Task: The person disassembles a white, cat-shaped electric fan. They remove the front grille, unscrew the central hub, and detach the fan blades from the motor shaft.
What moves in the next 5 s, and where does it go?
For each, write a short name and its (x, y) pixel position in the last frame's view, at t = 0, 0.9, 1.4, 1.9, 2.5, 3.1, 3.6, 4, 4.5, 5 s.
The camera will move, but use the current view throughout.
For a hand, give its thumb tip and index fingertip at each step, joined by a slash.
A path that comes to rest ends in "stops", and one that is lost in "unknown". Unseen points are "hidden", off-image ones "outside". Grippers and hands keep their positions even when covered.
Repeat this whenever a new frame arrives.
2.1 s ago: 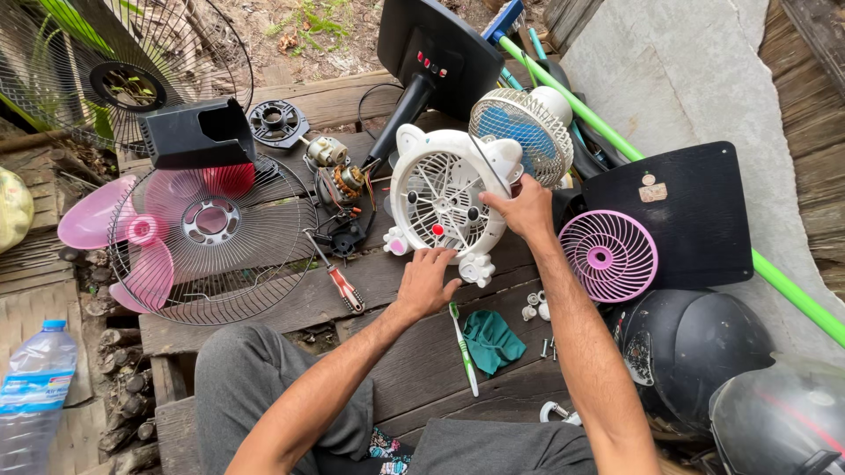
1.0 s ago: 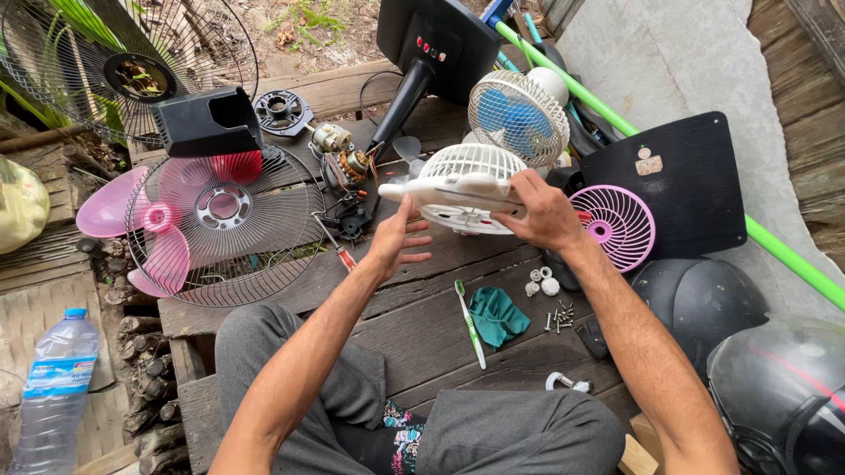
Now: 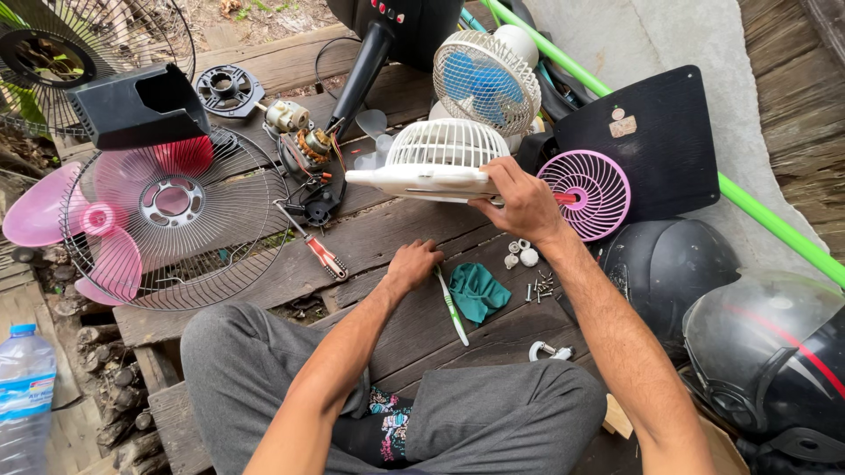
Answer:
white cat-shaped fan housing with grille: (440, 164) (439, 205) (428, 209) (436, 237) (423, 242) (419, 236) (417, 238) (425, 231) stops
green and white toothbrush: (452, 306) (367, 315) (380, 313) (373, 339) (356, 318) (353, 299) (336, 284) (440, 225) (530, 213) (532, 211)
long screwdriver with solid red handle: (535, 198) (495, 266) (505, 257) (546, 221) (464, 220) (448, 206) (450, 209) (472, 209) (541, 220) (537, 228)
left hand: (428, 265)/(441, 258) (380, 221)/(399, 242) (382, 233)/(395, 245) (400, 267)/(407, 276) (385, 264)/(385, 267) (375, 261)/(372, 253) (369, 233)/(365, 238) (430, 166)/(444, 175) (517, 167)/(506, 176) (501, 207)/(479, 201)
right hand: (468, 203)/(482, 173) (445, 255)/(456, 237) (464, 270)/(474, 235) (490, 237)/(493, 226) (435, 223)/(457, 199) (427, 228)/(445, 197) (427, 229)/(447, 200) (463, 214)/(459, 216) (529, 228)/(528, 225) (524, 220)/(531, 219)

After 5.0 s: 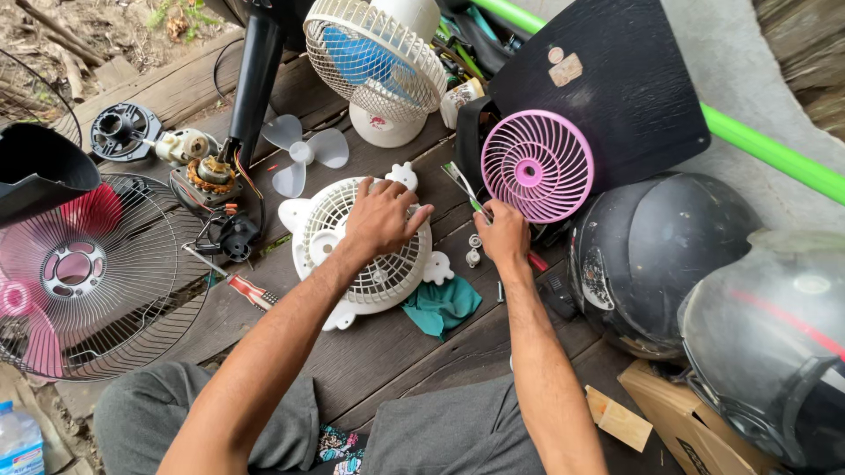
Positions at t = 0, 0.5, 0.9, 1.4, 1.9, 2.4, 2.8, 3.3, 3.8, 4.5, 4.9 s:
green and white toothbrush: (475, 205) (466, 197) (463, 191) (445, 182) hidden hidden hidden (439, 197) stops
long screwdriver with solid red handle: (494, 219) (487, 213) (486, 207) (460, 194) (427, 176) (405, 162) (378, 164) (355, 149) (355, 154) (337, 159) (336, 157)
left hand: (430, 210)/(412, 204) (433, 215)/(413, 207) (433, 215)/(411, 211) (357, 153)/(364, 152) (338, 182)/(342, 179) (349, 187)/(359, 183) (362, 196)/(370, 187) (360, 191)/(367, 185) (354, 186)/(364, 183) (359, 186)/(368, 182) (352, 182)/(355, 167)
right hand: (477, 213)/(486, 210) (472, 208)/(479, 201) (474, 202)/(479, 196) (449, 191)/(449, 182) (401, 177)/(395, 170) (386, 174)/(391, 177) (368, 177)/(373, 181) (345, 148)/(373, 147) (351, 155)/(369, 156) (337, 163)/(348, 158) (347, 157)/(348, 158)

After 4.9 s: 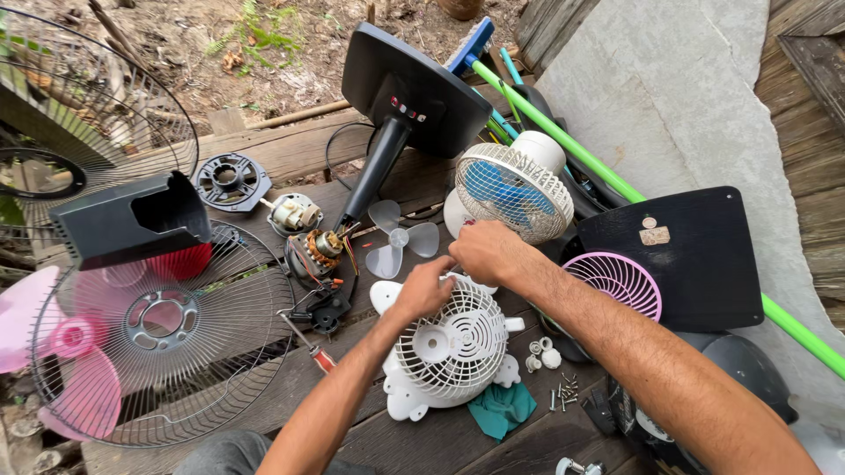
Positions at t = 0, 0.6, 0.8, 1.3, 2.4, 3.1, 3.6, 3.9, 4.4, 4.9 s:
long screwdriver with solid red handle: (462, 259) (467, 263) (468, 260) (469, 262) (480, 265) (475, 273) (477, 268) (486, 265) (497, 259) (493, 261)
left hand: (454, 277)/(456, 263) (460, 271)/(459, 268) (462, 270)/(460, 266) (465, 267)/(461, 261) (462, 274)/(462, 257) (470, 275)/(470, 261) (468, 274)/(461, 264) (435, 273)/(442, 263) stops
right hand: (475, 262)/(473, 262) (453, 260)/(479, 255) (450, 254)/(481, 252) (475, 260)/(473, 243) (485, 266)/(488, 247) (486, 271)/(473, 256) (467, 255)/(497, 251) (484, 272)/(490, 256) (500, 266)/(489, 245) (498, 264)/(478, 242)

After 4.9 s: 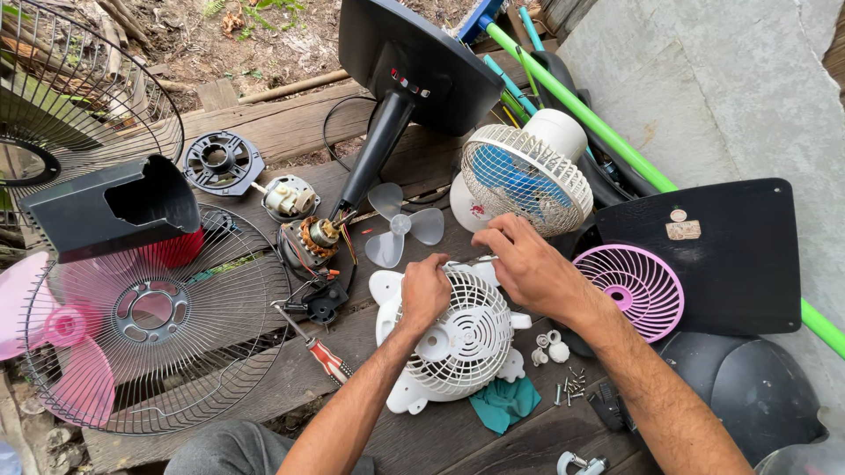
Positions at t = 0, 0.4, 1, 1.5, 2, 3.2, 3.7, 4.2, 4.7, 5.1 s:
long screwdriver with solid red handle: (494, 259) (491, 257) (487, 263) (478, 267) (475, 276) (503, 286) (476, 369) (444, 370) (439, 362) (437, 361)
left hand: (438, 267)/(447, 257) (438, 267)/(448, 260) (444, 269)/(455, 262) (443, 266)/(454, 261) (443, 268)/(453, 264) (440, 263)/(450, 255) (403, 321)/(405, 309) (403, 355)/(393, 320) stops
right hand: (499, 262)/(479, 237) (492, 260)/(488, 231) (481, 261)/(485, 242) (484, 264)/(492, 240) (477, 274)/(487, 247) (504, 297)/(507, 283) (476, 379)/(476, 359) (438, 379)/(444, 365) (433, 370)/(439, 358) (435, 367)/(440, 358)

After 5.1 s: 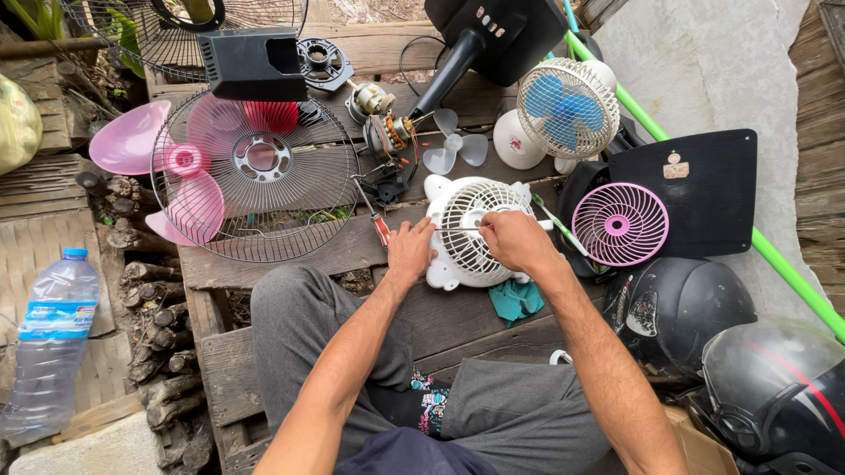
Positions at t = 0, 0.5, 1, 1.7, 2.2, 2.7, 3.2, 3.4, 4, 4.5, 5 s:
long screwdriver with solid red handle: (482, 228) (480, 227) (465, 227) (470, 218) (464, 216) (459, 213) (466, 211) (468, 211) stops
left hand: (435, 256)/(431, 225) (435, 256)/(433, 225) (434, 258)/(433, 227) (437, 259)/(437, 227) (448, 247)/(444, 216) (463, 220)/(476, 213) (471, 219)/(461, 211) (478, 226)/(478, 203) (488, 221)/(483, 211) (482, 226)/(489, 203) (484, 215)/(464, 205)
right hand: (482, 229)/(483, 229) (478, 224)/(481, 224) (461, 229)/(474, 229) (477, 220)/(482, 211) (461, 211)/(465, 196) (457, 211)/(461, 187) (480, 219)/(482, 204) (489, 214)/(468, 202) (474, 203)/(496, 198) (491, 214)/(479, 204) (472, 209)/(484, 206)

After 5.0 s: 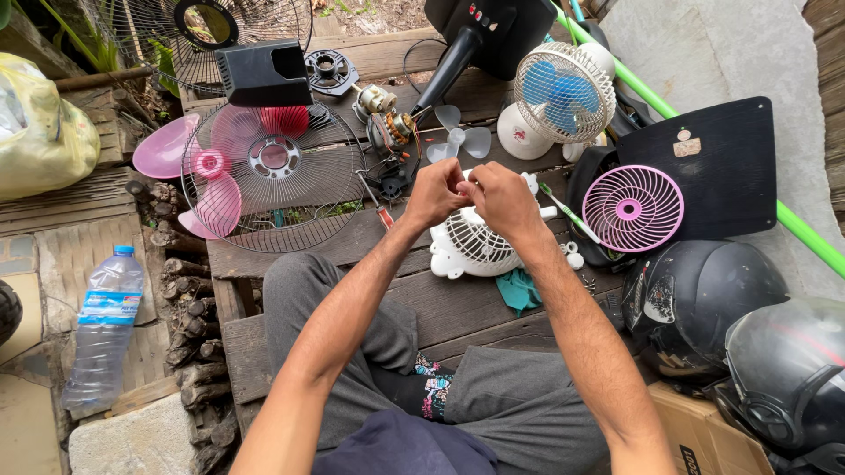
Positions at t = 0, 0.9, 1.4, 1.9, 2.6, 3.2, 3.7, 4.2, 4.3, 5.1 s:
long screwdriver with solid red handle: (463, 190) (455, 189) (452, 194) (440, 176) (381, 168) (368, 167) (372, 173) (360, 175) stops
left hand: (477, 195)/(456, 187) (469, 200)/(461, 185) (462, 202)/(463, 194) (454, 183)/(442, 181) (391, 163)/(389, 165) (378, 166)/(372, 163) (380, 173)/(365, 169) (417, 193)/(409, 180) (439, 219)/(432, 191) (457, 248)/(455, 207)
right hand: (460, 187)/(472, 183) (458, 192)/(463, 180) (457, 201)/(459, 185) (462, 187)/(472, 172) (447, 221)/(447, 223) (447, 222)/(445, 223) (446, 221)/(443, 211) (479, 237)/(498, 197) (480, 237)/(502, 196) (483, 220)/(516, 191)

